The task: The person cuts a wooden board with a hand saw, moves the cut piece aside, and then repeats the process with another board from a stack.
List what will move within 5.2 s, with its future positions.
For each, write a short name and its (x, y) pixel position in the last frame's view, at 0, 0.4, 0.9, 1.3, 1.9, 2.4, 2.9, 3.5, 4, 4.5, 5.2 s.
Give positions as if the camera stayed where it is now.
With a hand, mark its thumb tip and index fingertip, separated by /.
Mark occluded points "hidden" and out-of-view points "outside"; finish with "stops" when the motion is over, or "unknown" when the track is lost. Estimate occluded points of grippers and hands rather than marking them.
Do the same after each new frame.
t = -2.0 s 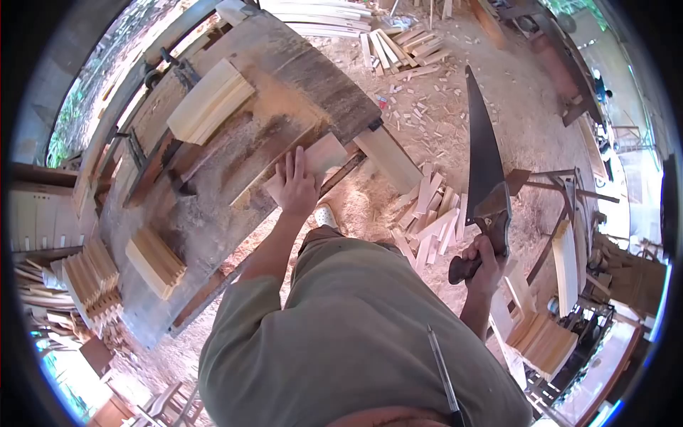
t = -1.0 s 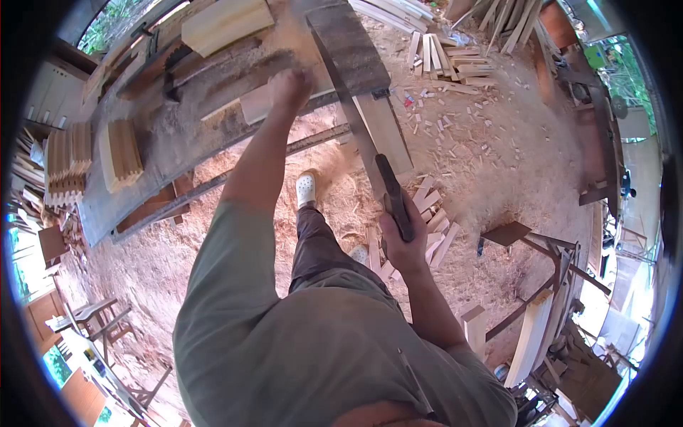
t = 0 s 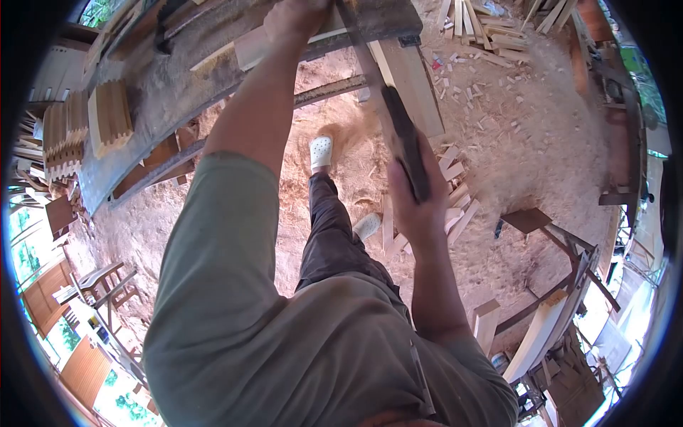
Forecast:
hand saw with dark handle: (376, 83) (369, 62) (368, 59) (384, 102) (394, 130) (399, 142) (391, 112) (394, 138) (376, 82) (364, 39) (373, 74)
left hand: outside/(305, 12) outside/(303, 12) (332, 1)/(305, 12) outside/(308, 14) (315, 3)/(311, 11) (318, 11)/(315, 16) (316, 4)/(312, 10) stops
right hand: (393, 166)/(414, 131) (382, 135)/(403, 103) (388, 136)/(402, 105) (399, 187)/(414, 155) (408, 216)/(421, 183) (410, 228)/(423, 198) (408, 215)/(418, 184) (404, 234)/(420, 206) (392, 167)/(406, 139) (377, 111)/(391, 84) (386, 164)/(405, 134)

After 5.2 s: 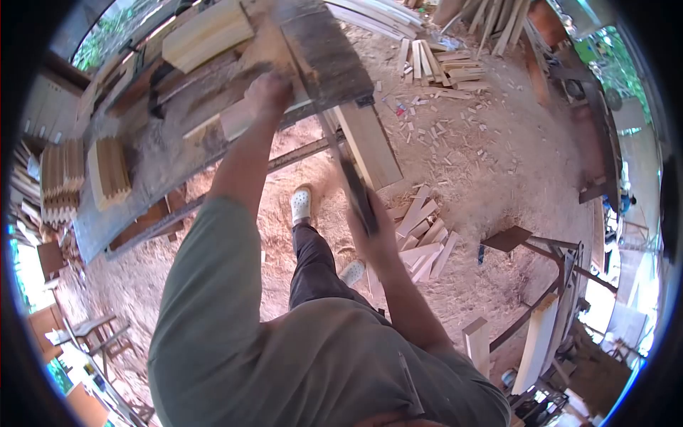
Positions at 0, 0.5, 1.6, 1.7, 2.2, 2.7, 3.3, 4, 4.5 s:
hand saw with dark handle: (333, 139) (321, 101) (457, 248) (471, 247) (450, 241) (433, 207) (345, 149) (351, 164) (357, 168)
short pinkish wooden board: (265, 108) (262, 109) (266, 114) (254, 140) (252, 128) (276, 106) stops
left hand: (283, 77)/(279, 83) (281, 80)/(277, 86) (272, 120)/(256, 94) (265, 146)/(248, 121) (248, 122)/(255, 134) (274, 101)/(284, 123) (299, 67)/(274, 84) (298, 63)/(278, 70) (303, 67)/(280, 83)
right hand: (351, 213)/(365, 185) (336, 171)/(345, 149) (436, 309)/(455, 292) (442, 308)/(458, 292) (427, 303)/(433, 294) (416, 297)/(436, 272) (365, 229)/(381, 197) (373, 238)/(385, 207) (380, 237)/(391, 207)

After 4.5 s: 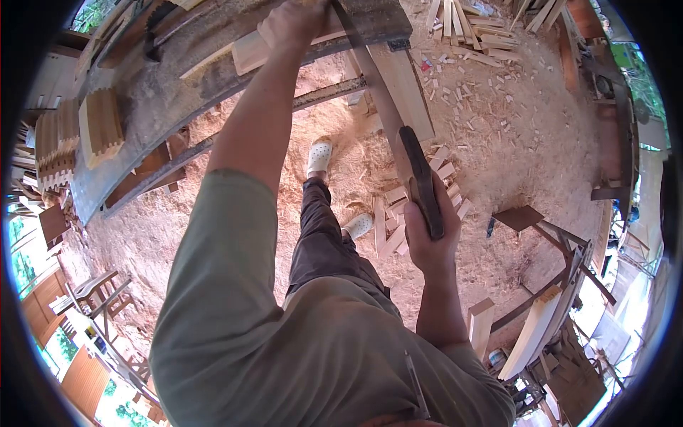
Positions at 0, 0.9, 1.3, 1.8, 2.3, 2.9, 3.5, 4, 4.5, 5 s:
hand saw with dark handle: (390, 117) (367, 59) (366, 40) (362, 31) (365, 43) (354, 22) (357, 27) (366, 55) (390, 117) (368, 52)
left hand: outside/(299, 16) (333, 4)/(294, 17) (331, 3)/(295, 17) outside/(299, 15) (309, 10)/(303, 17) stops
right hand: (409, 203)/(424, 169) (386, 138)/(398, 108) (382, 111)/(392, 88) (375, 90)/(383, 72) (376, 99)/(386, 76) (366, 76)/(375, 58) (370, 92)/(379, 68) (382, 125)/(394, 100) (409, 209)/(426, 175) (382, 112)/(401, 78)

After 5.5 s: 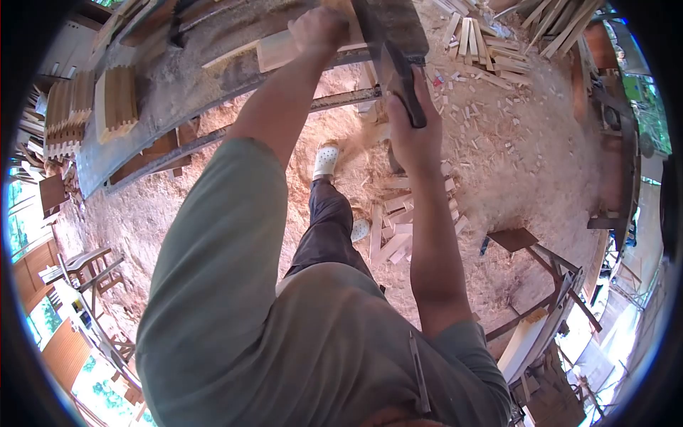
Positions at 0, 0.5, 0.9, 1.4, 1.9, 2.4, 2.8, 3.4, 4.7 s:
hand saw with dark handle: (382, 48) (380, 49) (401, 140) (399, 154) (387, 78) (374, 23) (390, 109) (436, 104) (423, 89)
short pinkish wooden board: (308, 42) (308, 42) (308, 44) (310, 45) (310, 45) (309, 41) (308, 43) (310, 45) (108, 101)
left hand: (336, 20)/(330, 23) (336, 20)/(329, 23) (336, 16)/(328, 22) (335, 17)/(326, 25) (331, 18)/(323, 22) (335, 15)/(325, 26) (336, 21)/(328, 28) (339, 17)/(329, 24) (119, 112)/(110, 120)
right hand: (393, 110)/(409, 82) (387, 104)/(406, 73) (414, 225)/(434, 196) (408, 248)/(426, 220) (393, 151)/(413, 120) (378, 76)/(395, 53) (402, 186)/(422, 156) (428, 178)/(444, 157) (421, 168)/(417, 169)

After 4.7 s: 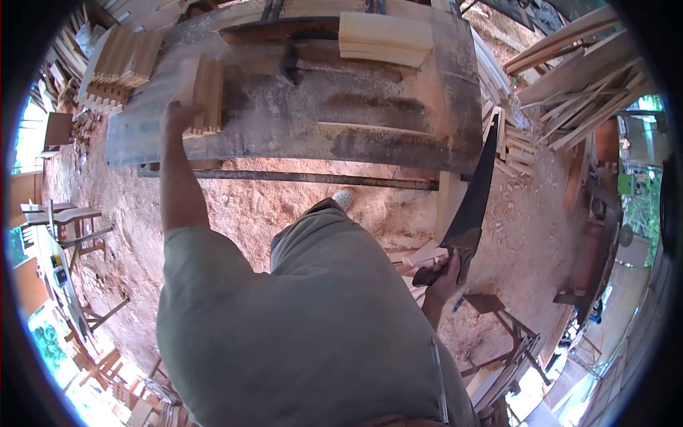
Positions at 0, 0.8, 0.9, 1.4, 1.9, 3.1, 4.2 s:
hand saw with dark handle: (471, 208) (472, 219) (470, 218) (461, 241) (470, 266) (448, 220) (448, 217)
short pale yellow wooden board: (385, 32) (385, 32) (385, 32) (401, 44) (400, 150) (405, 140) (405, 139)
left hand: (196, 107)/(179, 107) (150, 131)/(159, 123) (193, 63)/(203, 64) (389, 54)/(377, 34) (392, 162)/(386, 153) (441, 124)/(418, 120) (443, 130)/(415, 118)
right hand: (455, 257)/(452, 256) (450, 267)/(456, 262) (448, 268)/(452, 265) (430, 291)/(448, 285) (438, 306)/(453, 301) (433, 275)/(451, 259) (437, 271)/(453, 255)

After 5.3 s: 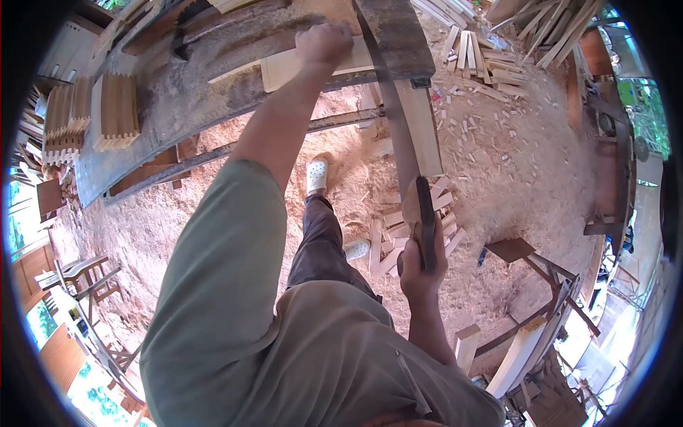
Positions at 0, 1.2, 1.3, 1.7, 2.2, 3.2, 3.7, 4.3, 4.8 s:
hand saw with dark handle: (403, 149) (400, 142) (407, 167) (396, 119) (392, 85) (403, 161) (391, 98) (391, 96) (384, 40)
right hand: (412, 240)/(434, 212) (405, 230)/(425, 204) (412, 250)/(431, 224) (403, 195)/(423, 167) (395, 148)/(415, 121) (410, 252)/(428, 226) (397, 159)/(417, 132) (396, 159)/(416, 132) (387, 97)/(401, 72)

